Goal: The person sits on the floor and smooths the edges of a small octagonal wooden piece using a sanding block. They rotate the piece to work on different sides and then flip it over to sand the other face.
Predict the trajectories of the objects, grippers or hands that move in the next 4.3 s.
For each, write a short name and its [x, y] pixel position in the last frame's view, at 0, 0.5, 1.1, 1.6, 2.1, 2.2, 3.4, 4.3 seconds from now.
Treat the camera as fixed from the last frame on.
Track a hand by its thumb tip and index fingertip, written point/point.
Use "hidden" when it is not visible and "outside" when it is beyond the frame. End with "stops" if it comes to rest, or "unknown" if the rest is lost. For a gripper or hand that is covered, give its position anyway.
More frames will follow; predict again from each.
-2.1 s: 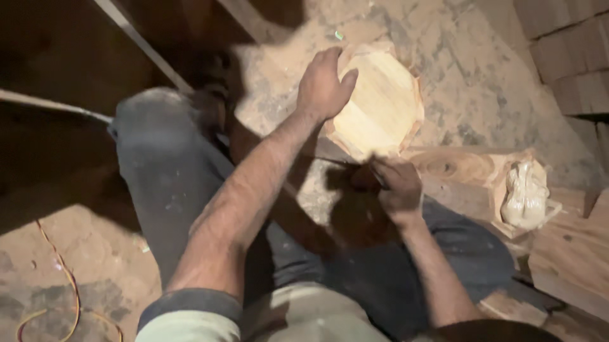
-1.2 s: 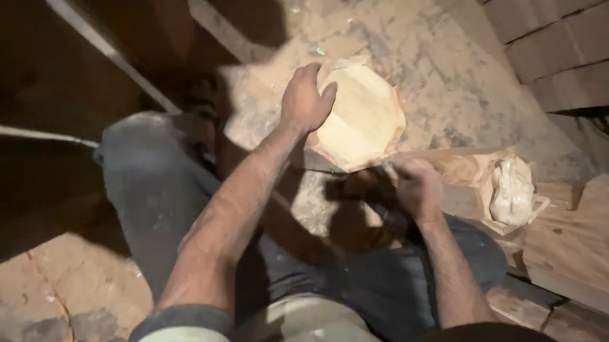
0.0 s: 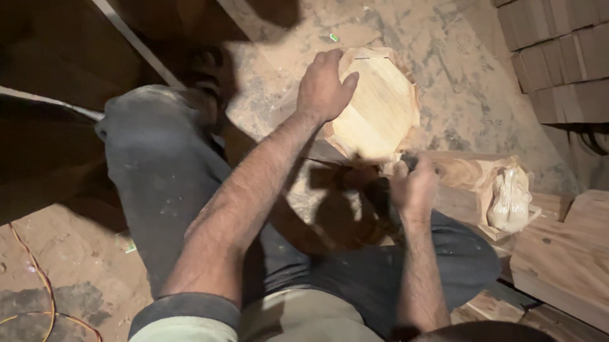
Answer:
octagonal wooden piece: [369, 106] [370, 106] [363, 112] [320, 104] [307, 100] [308, 99] [309, 98] [323, 99]
small dark putty scraper: [405, 162] [399, 162] [417, 157] [377, 142] [370, 135] [366, 134] [297, 178] [329, 173]
left hand: [354, 77]/[340, 51] [356, 76]/[340, 52] [346, 68]/[339, 25] [295, 63]/[288, 44] [263, 75]/[253, 59] [264, 74]/[254, 59] [269, 72]/[255, 55] [278, 74]/[265, 58]
right hand: [401, 162]/[410, 153] [394, 161]/[400, 151] [416, 157]/[413, 148] [389, 143]/[388, 131] [368, 139]/[377, 134] [363, 141]/[371, 138] [303, 186]/[303, 177] [328, 177]/[331, 170]

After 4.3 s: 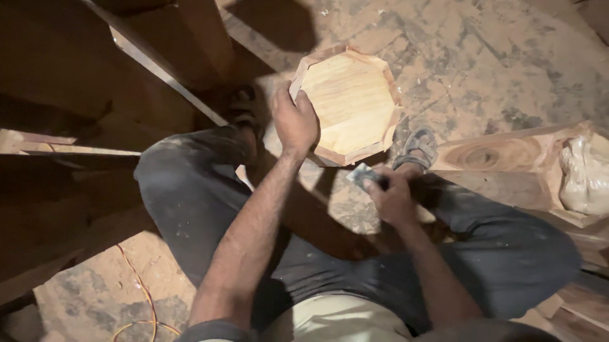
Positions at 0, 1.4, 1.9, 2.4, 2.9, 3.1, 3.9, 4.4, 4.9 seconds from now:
octagonal wooden piece: [346, 106] [353, 101] [356, 101] [355, 99] [361, 102] [361, 107] [367, 112] [365, 114] [362, 115]
small dark putty scraper: [366, 177] [438, 106] [409, 136] [416, 155] [424, 153] [432, 152] [422, 145] [416, 145] [405, 154]
left hand: [300, 94]/[287, 83] [312, 89]/[298, 77] [317, 90]/[302, 76] [316, 82]/[303, 73] [313, 99]/[303, 93] [314, 114]/[303, 108] [323, 88]/[300, 76] [335, 93]/[308, 80] [333, 96]/[304, 78]
right hand: [366, 181]/[369, 174] [445, 111]/[439, 99] [414, 134]/[403, 127] [420, 154]/[413, 147] [430, 149]/[418, 143] [432, 149]/[424, 141] [428, 145]/[429, 134] [428, 160]/[411, 145] [417, 168]/[402, 153]

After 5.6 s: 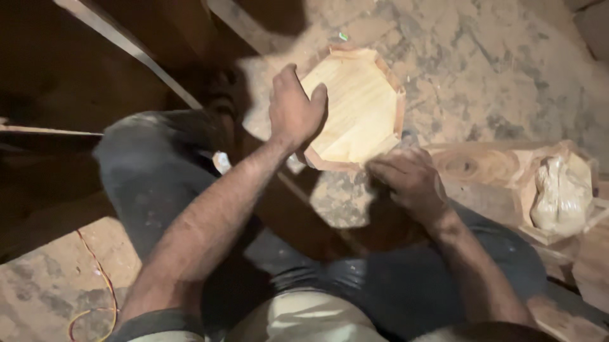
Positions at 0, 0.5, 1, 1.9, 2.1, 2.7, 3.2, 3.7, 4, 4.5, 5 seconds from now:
octagonal wooden piece: [349, 109] [352, 107] [353, 107] [357, 103] [354, 101] [343, 109] [336, 102] [347, 98] stops
small dark putty scraper: [372, 171] [399, 137] [363, 173] [407, 142] [389, 158] [394, 159] [413, 130] [387, 143] [392, 144] [378, 158] [361, 163]
left hand: [321, 89]/[290, 65] [326, 89]/[294, 63] [329, 88]/[296, 61] [335, 90]/[303, 63] [335, 89]/[303, 62] [305, 64]/[301, 62] [280, 83]/[275, 74] [309, 65]/[289, 55] [308, 66]/[289, 54] [305, 68]/[291, 58] [305, 69]/[291, 59]
right hand: [381, 182]/[370, 168] [404, 141]/[401, 134] [381, 179]/[363, 169] [409, 146]/[406, 129] [388, 167]/[387, 149] [395, 165]/[393, 156] [413, 132]/[412, 118] [391, 162]/[383, 146] [402, 157]/[388, 136] [382, 170]/[375, 149] [370, 175]/[362, 157]

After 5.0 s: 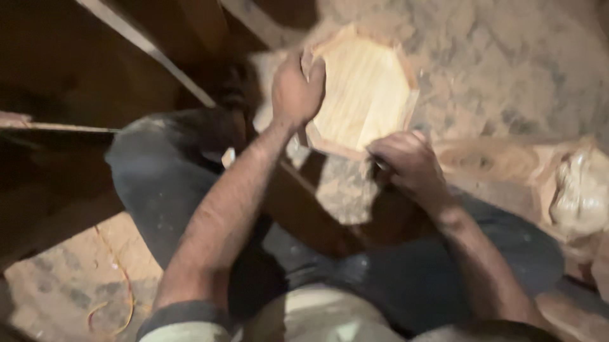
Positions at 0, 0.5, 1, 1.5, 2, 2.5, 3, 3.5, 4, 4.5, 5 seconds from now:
octagonal wooden piece: [360, 93] [359, 94] [363, 90] [364, 89] [365, 84] [359, 90] [357, 95] [349, 93] [376, 89] [372, 87] [367, 86]
small dark putty scraper: [377, 160] [371, 163] [353, 163] [339, 158] [350, 131] [377, 149] [460, 109] [390, 160] [460, 102] [428, 109] [407, 136]
left hand: [320, 64]/[304, 53] [321, 61]/[301, 48] [324, 60]/[305, 48] [329, 56]/[310, 46] [331, 55]/[314, 49] [322, 60]/[303, 48] [320, 61]/[305, 49] [310, 45]/[310, 38] [325, 83]/[314, 70] [323, 84]/[312, 71] [322, 79]/[307, 67]
right hand: [386, 171]/[378, 153] [379, 171]/[365, 155] [360, 168]/[348, 155] [349, 172]/[333, 147] [359, 132]/[343, 126] [386, 152]/[371, 149] [454, 111]/[449, 101] [400, 159]/[395, 155] [458, 109]/[464, 102] [426, 127]/[431, 107] [400, 144]/[401, 133]

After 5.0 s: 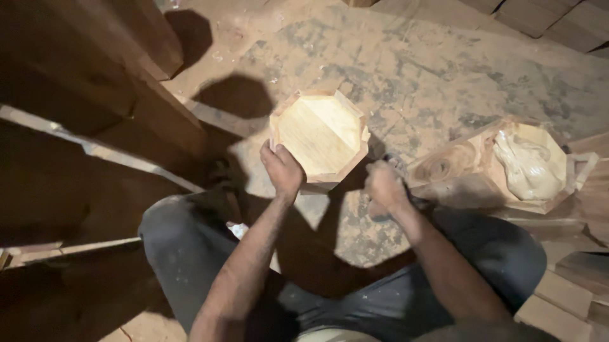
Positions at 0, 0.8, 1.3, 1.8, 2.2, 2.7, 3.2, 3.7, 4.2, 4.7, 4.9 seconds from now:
octagonal wooden piece: [319, 139] [330, 137] [330, 134] [329, 136] [330, 134] [333, 131] stops
small dark putty scraper: [371, 165] [385, 152] [350, 175] [353, 181] [337, 180] [329, 188] stops
left hand: [279, 146]/[267, 141] [293, 157]/[282, 153] [307, 182]/[273, 135] [302, 187]/[273, 133] [287, 167]/[275, 134] [292, 158]/[282, 128] [297, 152]/[288, 127] [297, 151]/[288, 125] [300, 152]/[291, 127] [297, 159]/[287, 128] [295, 159]/[285, 128]
right hand: [368, 174]/[365, 166] [395, 153]/[380, 143] [357, 181]/[352, 172] [361, 191]/[347, 177] [348, 189]/[334, 176] [341, 198]/[325, 185] [334, 195]/[322, 176] [343, 196]/[320, 181] [340, 203]/[328, 186] [330, 175]/[316, 176] [342, 204]/[327, 183]

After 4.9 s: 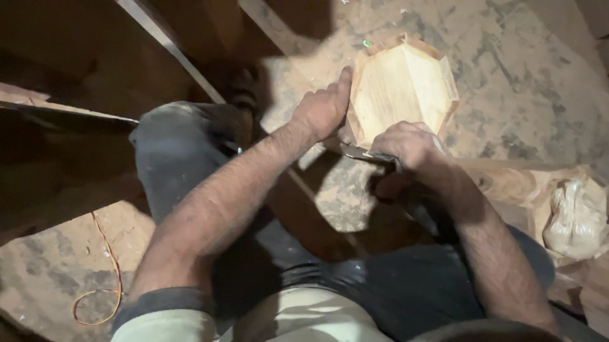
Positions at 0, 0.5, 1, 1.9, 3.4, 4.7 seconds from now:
octagonal wooden piece: [401, 93] [393, 101] [376, 102] [390, 107] [398, 101] [402, 102]
small dark putty scraper: [375, 157] [435, 164] [417, 155] [417, 160] [383, 173] [406, 169]
left hand: [339, 108]/[344, 68] [349, 68]/[352, 49] [358, 48]/[354, 40] [352, 63]/[346, 57] [358, 59]/[360, 63] [367, 60]/[366, 63]
right hand: [384, 184]/[376, 155] [447, 173]/[438, 157] [421, 158]/[418, 148] [430, 163]/[423, 151] [389, 184]/[380, 164] [408, 179]/[396, 163]

